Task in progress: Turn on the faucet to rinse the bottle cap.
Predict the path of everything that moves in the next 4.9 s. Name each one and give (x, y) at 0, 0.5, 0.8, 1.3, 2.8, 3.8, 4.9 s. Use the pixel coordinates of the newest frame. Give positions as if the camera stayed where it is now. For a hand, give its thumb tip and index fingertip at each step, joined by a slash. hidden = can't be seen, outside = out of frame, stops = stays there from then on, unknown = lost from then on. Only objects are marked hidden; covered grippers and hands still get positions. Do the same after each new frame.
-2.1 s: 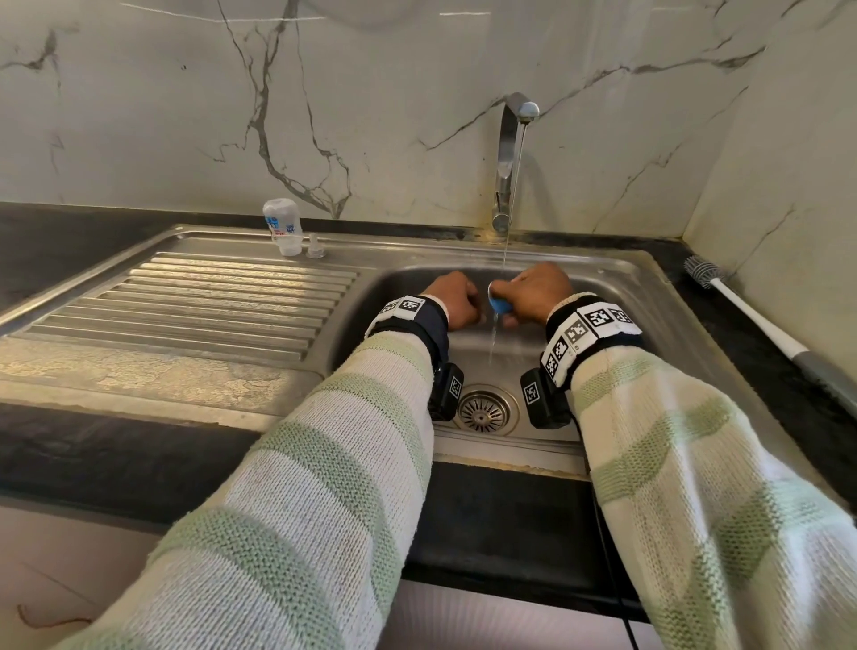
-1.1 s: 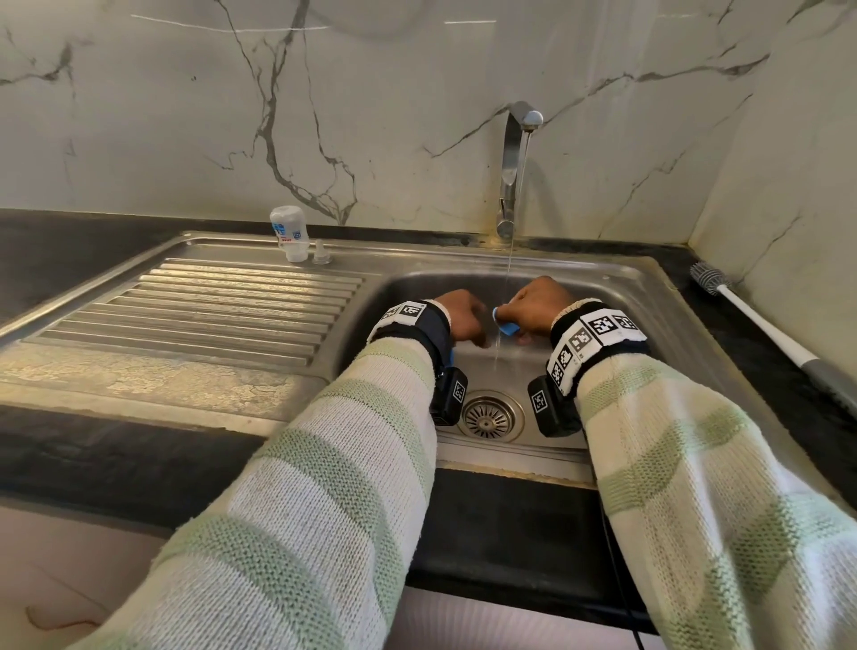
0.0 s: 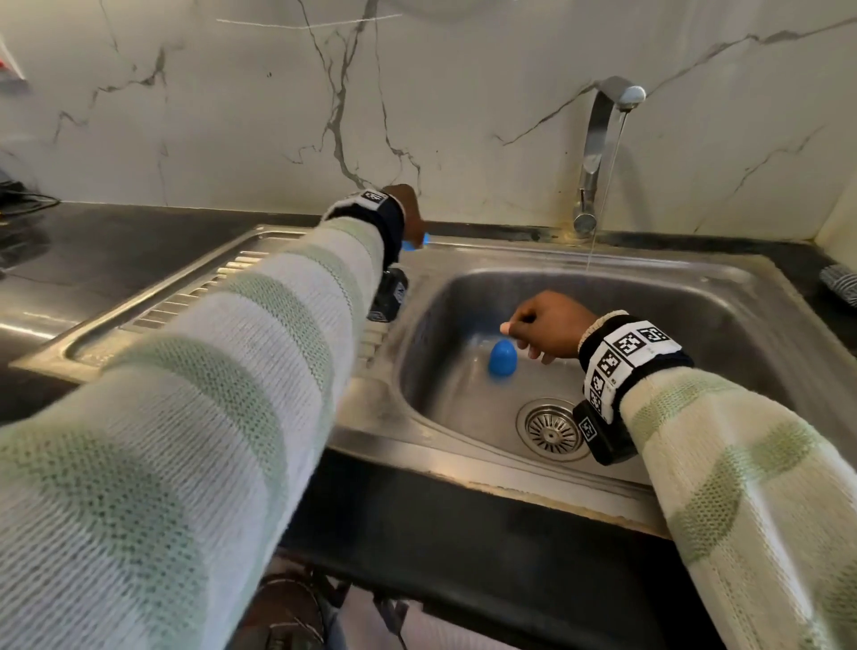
blue dome bottle cap: (502, 358) (502, 358) (502, 358) (502, 358) (575, 306) (582, 282) (581, 280)
left hand: (434, 248)/(409, 236) (421, 256)/(409, 247) (415, 262)/(405, 254) (444, 243)/(426, 230) (568, 296)/(564, 292) (574, 281)/(569, 278) (572, 280)/(572, 267)
right hand: (504, 326)/(513, 341) (499, 328)/(508, 343) (499, 332)/(508, 345) (541, 351)/(552, 358) (596, 295)/(592, 287) (588, 285)/(588, 290) (583, 288)/(586, 284)

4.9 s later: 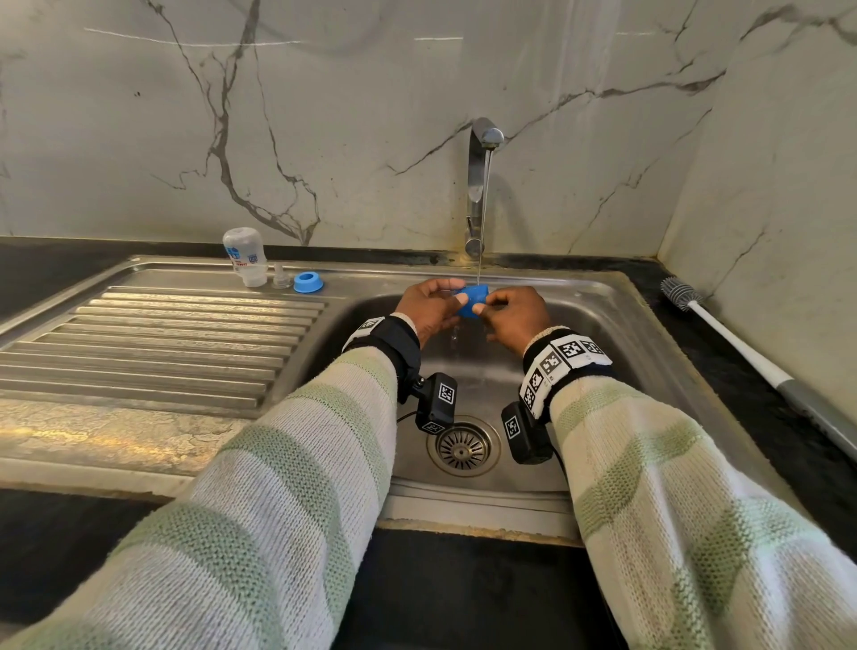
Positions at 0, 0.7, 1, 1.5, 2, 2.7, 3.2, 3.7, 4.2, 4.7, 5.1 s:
blue dome bottle cap: (473, 300) (477, 295) (473, 295) (486, 293) (468, 287) (473, 305) (481, 320) (443, 373) (472, 307) (477, 336) (498, 350)
left hand: (465, 301)/(465, 288) (464, 315)/(464, 300) (461, 315)/(472, 310) (471, 311)/(482, 308) (464, 303)/(461, 281) (450, 324)/(467, 321) (442, 324)/(454, 330) (453, 354)/(442, 346) (477, 313)/(468, 298) (469, 319)/(463, 311) (441, 263)/(440, 235)
right hand: (476, 308)/(478, 304) (472, 311)/(488, 285) (468, 306)/(482, 281) (475, 303)/(495, 289) (462, 301)/(475, 283) (464, 319)/(480, 295) (467, 322)/(485, 316) (485, 369)/(503, 362) (474, 328)/(476, 327) (464, 326)/(486, 339) (491, 357)/(509, 341)

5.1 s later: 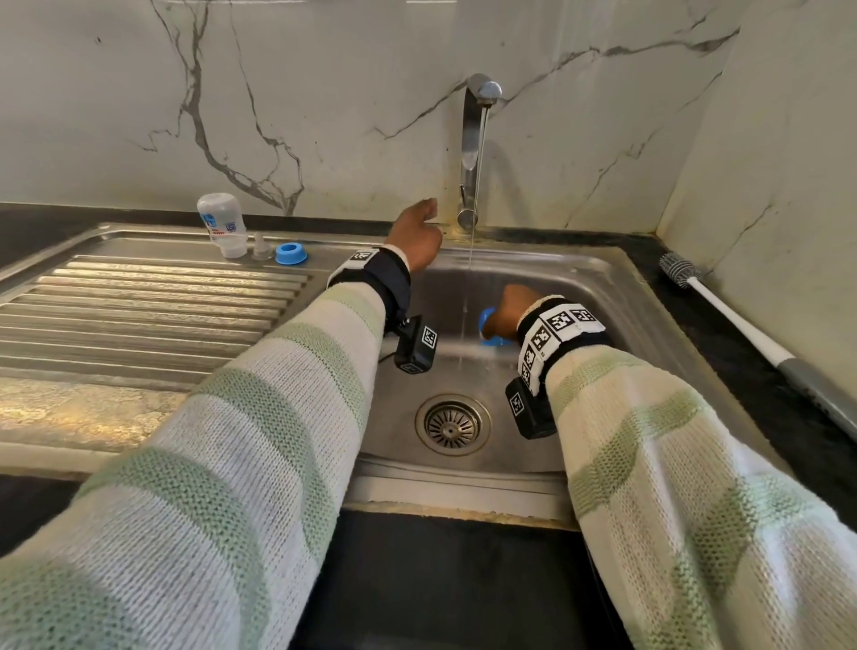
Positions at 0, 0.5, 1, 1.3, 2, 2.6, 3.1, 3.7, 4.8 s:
blue dome bottle cap: (490, 327) (494, 339) (489, 326) (491, 336) (499, 320) (505, 258) (490, 342) (427, 277) (331, 251)
left hand: (432, 234)/(431, 204) (440, 242)/(469, 197) (444, 291)/(438, 291) (443, 313)/(438, 304) (449, 312)/(443, 308) (446, 301)/(439, 290) (441, 343)/(431, 336) (385, 268)/(385, 270) (309, 259)/(299, 249)
right hand: (483, 334)/(502, 318) (484, 345)/(500, 334) (488, 325)/(499, 311) (489, 319)/(503, 299) (493, 313)/(507, 293) (496, 275)/(513, 252) (484, 324)/(498, 308) (418, 285)/(431, 259) (342, 252)/(358, 213)

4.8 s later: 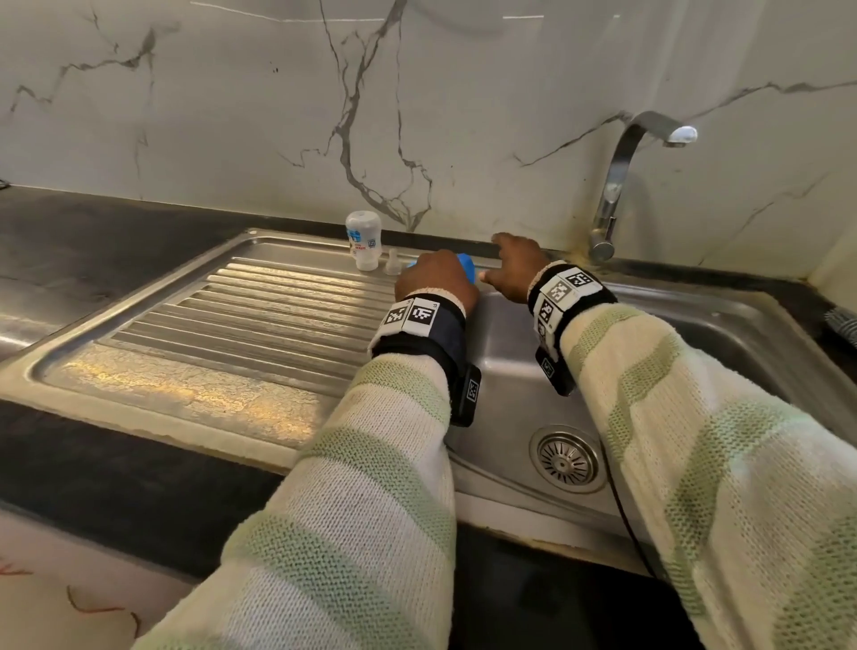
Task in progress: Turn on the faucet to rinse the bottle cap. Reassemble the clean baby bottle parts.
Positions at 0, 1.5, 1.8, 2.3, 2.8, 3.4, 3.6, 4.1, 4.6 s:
left hand: (461, 284)/(449, 273) (575, 343)/(593, 346) (564, 395)/(558, 367) (555, 379)/(562, 365) (568, 366)/(561, 359) (554, 282)/(545, 278) (458, 242)/(450, 228) (404, 262)/(404, 257) (399, 248)/(403, 238)
right hand: (481, 276)/(496, 239) (690, 354)/(689, 353) (667, 399)/(655, 372) (664, 398)/(651, 369) (651, 386)/(647, 366) (553, 365)/(554, 362) (504, 360)/(506, 366) (501, 359)/(502, 357) (499, 358)/(499, 357)

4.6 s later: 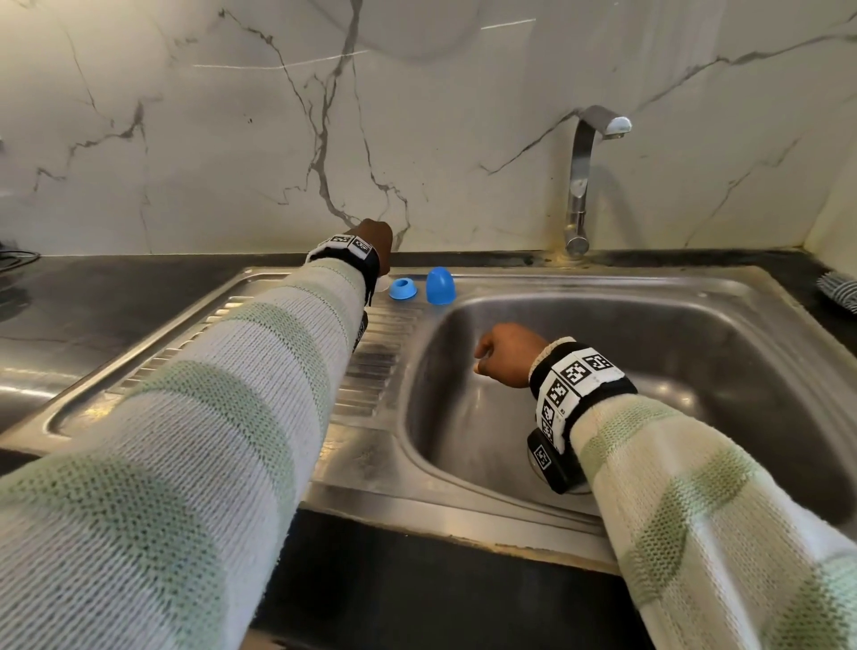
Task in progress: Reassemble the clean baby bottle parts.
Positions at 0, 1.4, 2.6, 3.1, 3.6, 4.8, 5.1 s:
blue bottle screw ring: (403, 290) (403, 290) hidden (561, 268) (561, 314) (579, 321) (586, 315)
clear silicone bottle nipple: (383, 281) (477, 298) (500, 307) (634, 281) (622, 305) (596, 317) (592, 317)
left hand: (374, 269)/(376, 259) (456, 261)/(454, 263) (408, 251)/(402, 240) (556, 284)/(571, 265) (556, 321)/(567, 301) (575, 321)/(579, 308) (577, 321)/(585, 302)
right hand: (477, 363)/(479, 363) (488, 298)/(480, 300) (502, 305)/(488, 297) (630, 288)/(620, 277) (616, 311)/(604, 307) (601, 315)/(589, 309) (595, 314)/(597, 310)

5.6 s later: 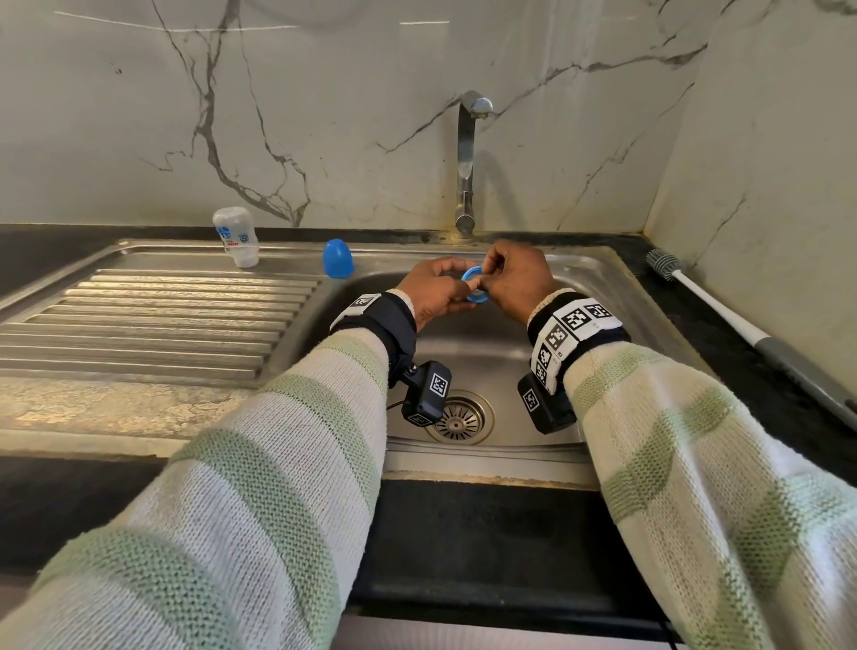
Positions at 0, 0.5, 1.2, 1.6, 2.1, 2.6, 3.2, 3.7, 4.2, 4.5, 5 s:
left hand: (480, 286)/(477, 274) (474, 288)/(472, 278) (475, 295)/(478, 280) (463, 284)/(470, 267) (470, 280)/(474, 269) (469, 283)/(472, 266) (470, 272)/(473, 266) (465, 286)/(468, 274) (469, 274)/(471, 266) (466, 285)/(470, 269) (466, 288)/(466, 277)
right hand: (480, 283)/(487, 276) (493, 269)/(479, 282) (487, 292)/(478, 293) (479, 284)/(477, 284) (489, 287)/(481, 279) (488, 283)/(475, 284) (481, 279)/(472, 275) (486, 292)/(469, 291) (490, 283)/(476, 287) (485, 285)/(472, 286) (484, 292)/(473, 289)

